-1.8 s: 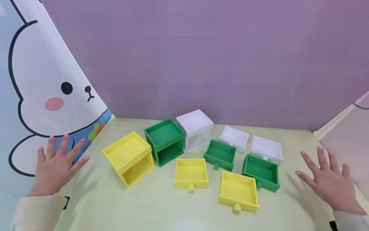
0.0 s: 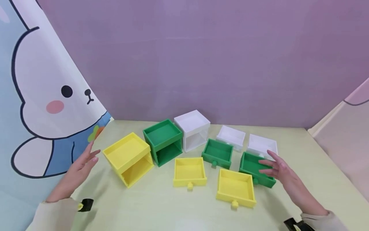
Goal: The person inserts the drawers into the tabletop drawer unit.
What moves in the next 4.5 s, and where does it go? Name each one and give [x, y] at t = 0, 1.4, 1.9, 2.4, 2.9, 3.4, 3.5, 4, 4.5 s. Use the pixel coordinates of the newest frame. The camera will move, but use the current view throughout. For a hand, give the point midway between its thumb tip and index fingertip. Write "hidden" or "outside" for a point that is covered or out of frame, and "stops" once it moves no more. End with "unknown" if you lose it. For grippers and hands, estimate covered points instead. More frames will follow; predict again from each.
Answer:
yellow drawer: [190, 172] [190, 172] [190, 172] [190, 172] [186, 175] [180, 175] [178, 175] [163, 181] [151, 185]
left hand: [94, 148] [108, 152] stops
right hand: [271, 156] [193, 192] [187, 187] [185, 186] [184, 189] [182, 190] [180, 190] [167, 196] [156, 202]

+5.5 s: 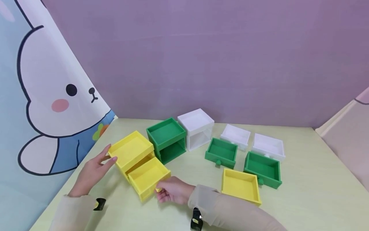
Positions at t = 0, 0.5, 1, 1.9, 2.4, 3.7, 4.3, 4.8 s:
yellow drawer: [149, 178] [148, 178] [147, 178] [146, 175] [146, 175] [143, 172] stops
right hand: [153, 192] [153, 191] [153, 191] [153, 189] [153, 187] [148, 176] [145, 174] [144, 173]

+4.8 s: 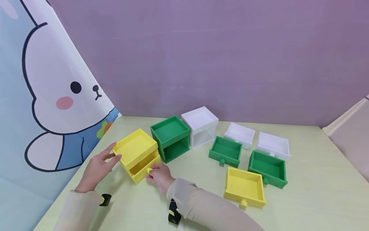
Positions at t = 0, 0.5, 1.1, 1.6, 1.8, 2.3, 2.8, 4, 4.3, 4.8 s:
yellow drawer: [245, 187] [245, 187] [245, 187] [245, 187] [245, 187] [245, 187] [245, 186] [227, 182] [221, 183] [205, 183]
right hand: [147, 171] [152, 173] [180, 189] [214, 210] [227, 215] [238, 213] [240, 205] [228, 198] [222, 199] [207, 201]

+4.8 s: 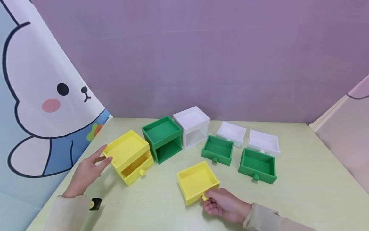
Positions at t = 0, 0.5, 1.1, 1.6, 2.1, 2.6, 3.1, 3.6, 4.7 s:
yellow drawer: [198, 182] [185, 182] [166, 180] [150, 180] [148, 176] [145, 174] [143, 174] [144, 174] [142, 169]
right hand: [200, 200] [188, 200] [171, 198] [157, 198] [154, 193] [151, 191] [150, 190] [150, 190] [148, 181]

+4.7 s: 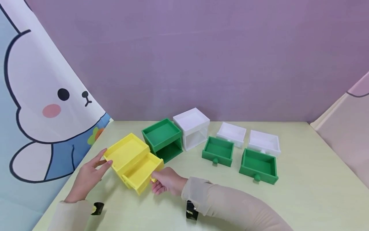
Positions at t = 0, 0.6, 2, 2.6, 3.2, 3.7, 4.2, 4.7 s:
yellow drawer: [142, 172] [143, 170] [139, 168] [138, 168] [137, 169] [136, 168] stops
right hand: [149, 183] [150, 177] [144, 175] [145, 174] [143, 173] [141, 171] stops

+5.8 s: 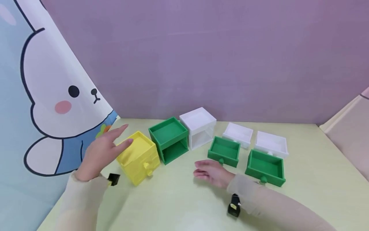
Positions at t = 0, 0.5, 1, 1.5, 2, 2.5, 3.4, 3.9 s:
green drawer: [224, 151] [224, 151] [224, 151] [225, 151] [222, 154] [207, 161] [188, 167] [183, 160]
left hand: [129, 133] [156, 131] [154, 136] stops
right hand: [195, 167] [220, 166] [219, 165] [220, 161] [219, 164] [210, 173] [193, 179] [187, 172]

